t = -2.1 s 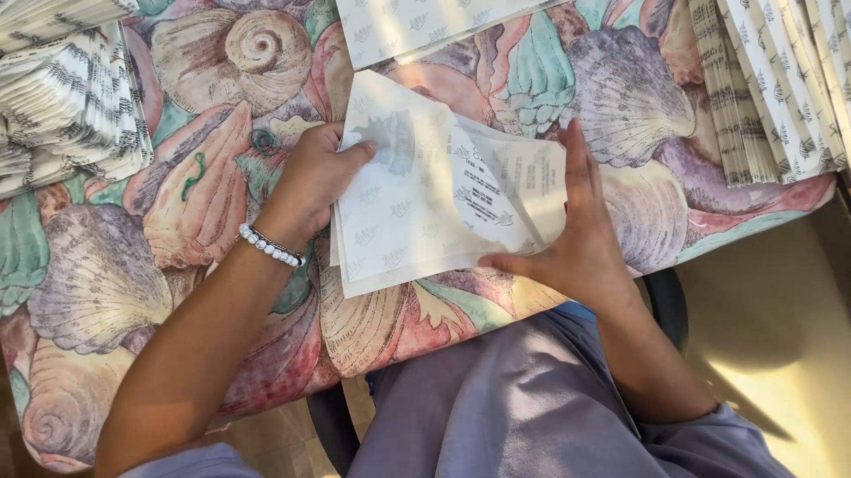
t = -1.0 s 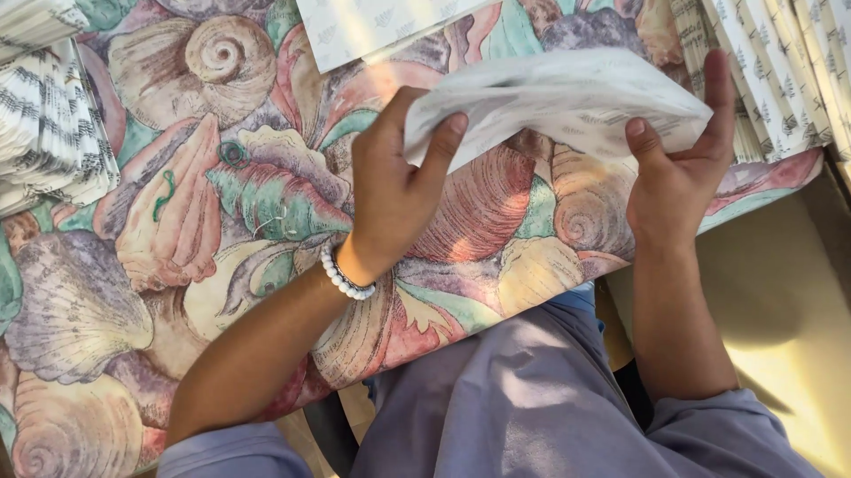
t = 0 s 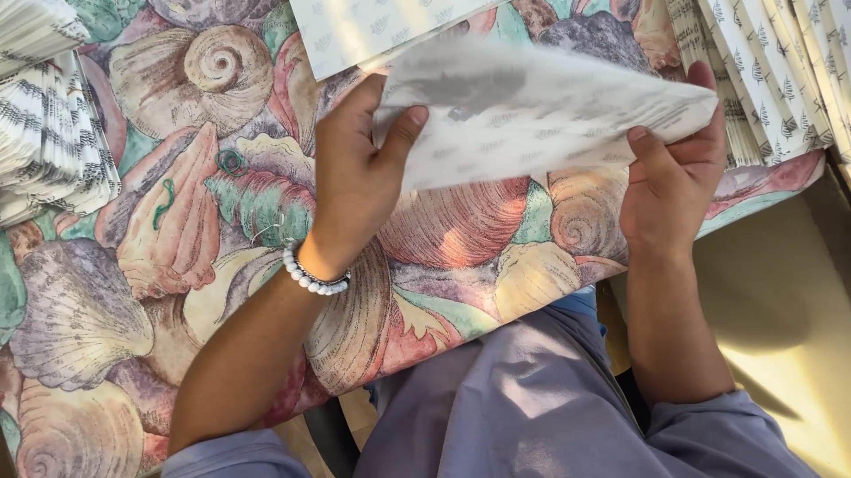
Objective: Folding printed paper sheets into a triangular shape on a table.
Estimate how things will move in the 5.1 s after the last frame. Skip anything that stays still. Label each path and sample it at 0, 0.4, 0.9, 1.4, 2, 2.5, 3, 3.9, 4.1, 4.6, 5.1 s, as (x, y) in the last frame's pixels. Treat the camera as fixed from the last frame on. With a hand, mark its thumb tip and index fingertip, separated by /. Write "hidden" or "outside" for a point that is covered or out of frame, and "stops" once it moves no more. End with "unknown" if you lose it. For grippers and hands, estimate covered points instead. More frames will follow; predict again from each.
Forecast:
white printed paper sheets: (532, 113) (531, 108) (526, 121) (524, 104) (521, 100) (516, 96) (502, 93) (494, 100) (488, 101) (482, 100) (481, 99)
left hand: (423, 105)/(421, 101) (425, 112)/(430, 88) (421, 107)/(422, 89) (421, 107)/(426, 88) (407, 95)/(413, 82) (410, 96)/(412, 90) (398, 101)/(408, 91) (384, 93)/(391, 88) (385, 94)/(386, 98) stops
right hand: (635, 129)/(698, 71) (620, 133)/(674, 81) (624, 138)/(678, 77) (613, 133)/(653, 84) (606, 139)/(630, 101) (590, 143)/(614, 98) (596, 142)/(621, 99) (598, 116)/(640, 54) (608, 99)/(702, 25) (553, 13)/(550, 10) (538, 19)/(547, 29)

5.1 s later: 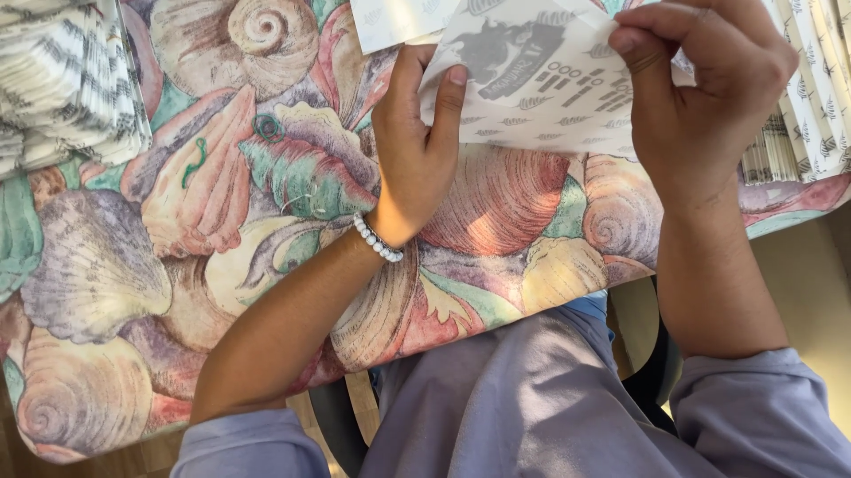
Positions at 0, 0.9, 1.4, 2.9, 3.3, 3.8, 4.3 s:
white printed paper sheets: (552, 80) (477, 209) (474, 206) (482, 210) stops
left hand: (458, 67)/(456, 72) (387, 141)/(395, 138) (370, 145)/(390, 129) (398, 173)/(414, 130) (406, 182)/(412, 132) (409, 184)/(428, 131) (402, 174)/(435, 127)
right hand: (621, 5)/(627, 16) (443, 130)/(439, 126) (459, 127)/(442, 124) (486, 123)/(442, 130) (541, 110)/(511, 107) (558, 129)/(491, 129) (543, 132)/(481, 130)

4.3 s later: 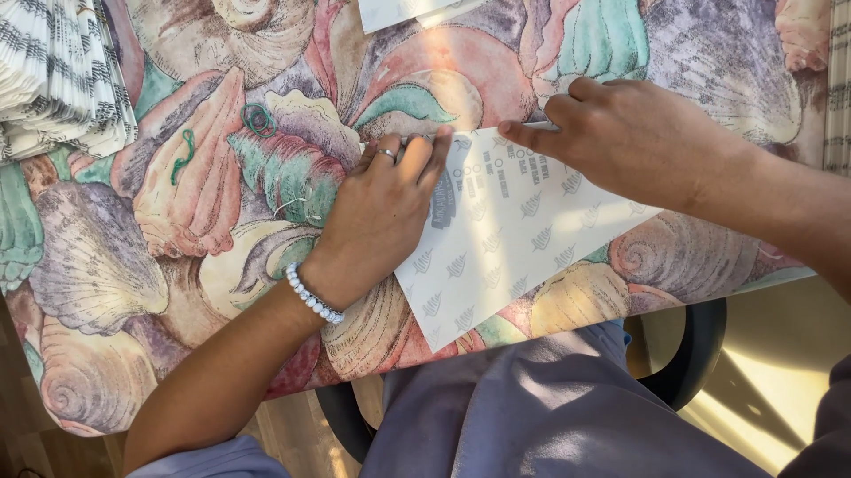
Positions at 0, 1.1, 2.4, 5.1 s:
white printed paper sheets: (503, 219) (508, 216) (492, 218) (513, 202)
left hand: (410, 177)/(451, 123) (477, 181)/(480, 121) (439, 185)/(440, 131) (466, 175)/(463, 120)
right hand: (583, 130)/(508, 123) (651, 89)/(616, 93) (553, 141)/(549, 133) outside

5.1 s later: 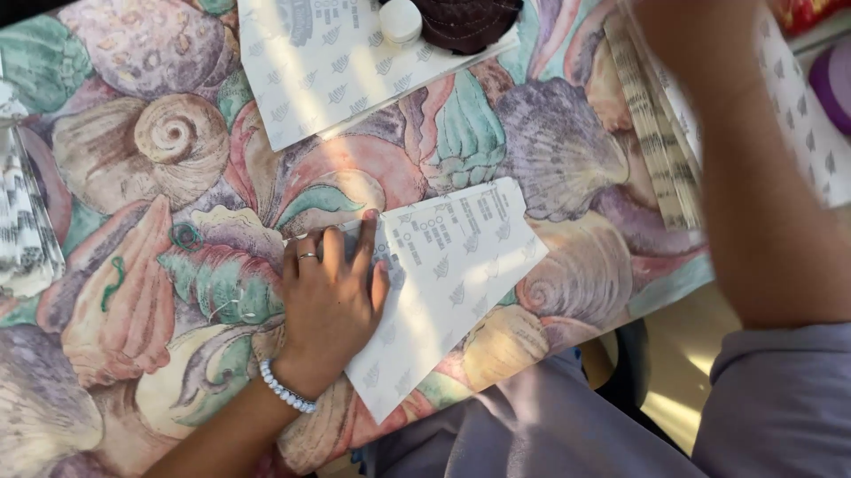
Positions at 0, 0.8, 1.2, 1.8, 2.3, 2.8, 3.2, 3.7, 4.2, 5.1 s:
white printed paper sheets: (425, 279) (421, 289) (419, 297) (414, 283) (449, 159) (384, 158) (473, 268) (450, 253) (426, 241) (451, 270)
left hand: (381, 264)/(370, 219) (367, 266)/(363, 229) (367, 265)/(363, 229) (431, 219)/(423, 201) (377, 160)/(367, 154) (324, 225)/(334, 180) (293, 265)/(301, 215) (317, 254)/(325, 243) (303, 243)/(313, 234) (335, 324)/(343, 313)
right hand: (504, 55)/(482, 62) (492, 209)/(477, 203) (444, 219)/(429, 214) (507, 203)/(495, 198) (542, 148)/(573, 79) (458, 161)/(468, 150) (448, 215)/(446, 204) (425, 200)/(411, 196) (394, 335)/(400, 324) (390, 322)/(385, 313)

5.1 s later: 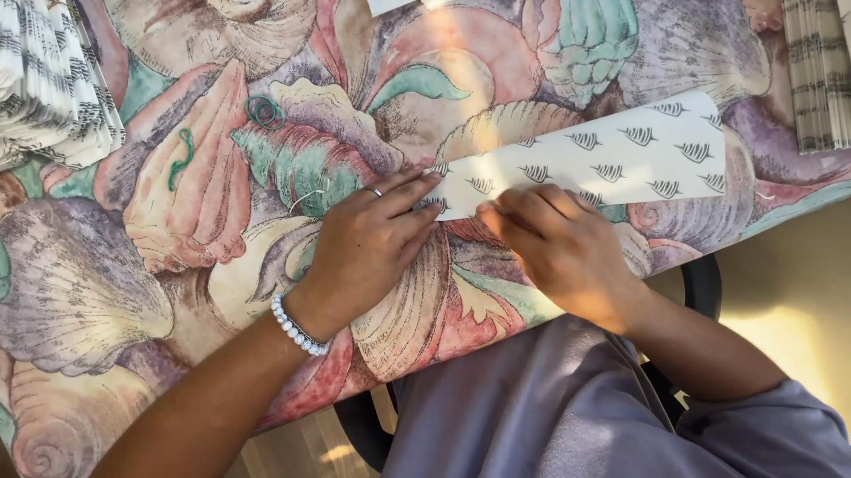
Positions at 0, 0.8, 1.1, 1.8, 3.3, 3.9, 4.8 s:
white printed paper sheets: (585, 162) (577, 156) (576, 152) (570, 155) (571, 162) stops
left hand: (435, 220)/(442, 210) (444, 230)/(456, 214) (443, 231)/(458, 218) (446, 225)/(460, 219) (432, 217)/(452, 219) (437, 229)/(469, 209) (448, 244)/(477, 218)
right hand: (501, 221)/(492, 212) (487, 213)/(486, 214) (499, 209)/(496, 213) (510, 206)/(511, 205) (519, 216)/(514, 213) (572, 202)/(560, 201) (618, 206)/(599, 203)

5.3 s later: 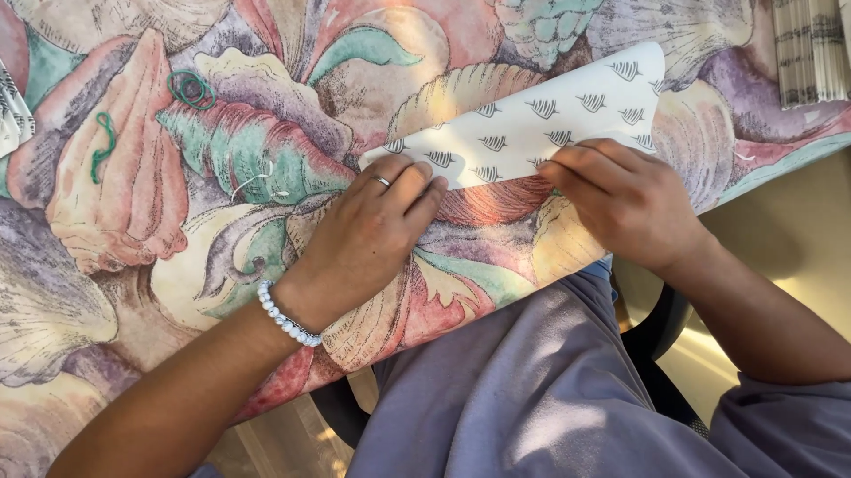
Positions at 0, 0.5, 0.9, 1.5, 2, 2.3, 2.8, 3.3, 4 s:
white printed paper sheets: (525, 127) (529, 122) (531, 123) (531, 121) (541, 122) (542, 122) (557, 112) (548, 115) (535, 118)
left hand: (419, 204)/(443, 178) (394, 201)/(430, 190) (399, 198)/(428, 189) (388, 203)/(462, 164) (404, 185)/(453, 160) (402, 183)/(452, 161) (406, 187)/(458, 153) (418, 192)/(501, 164) (451, 170)/(492, 161)
right hand: (568, 164)/(549, 170) (575, 162)/(560, 163) (584, 161)/(567, 162) (599, 155)/(568, 162) (598, 169)/(592, 159) (601, 165)/(593, 159) (476, 134)/(462, 106) (673, 48)/(631, 36) (640, 150)/(604, 157)

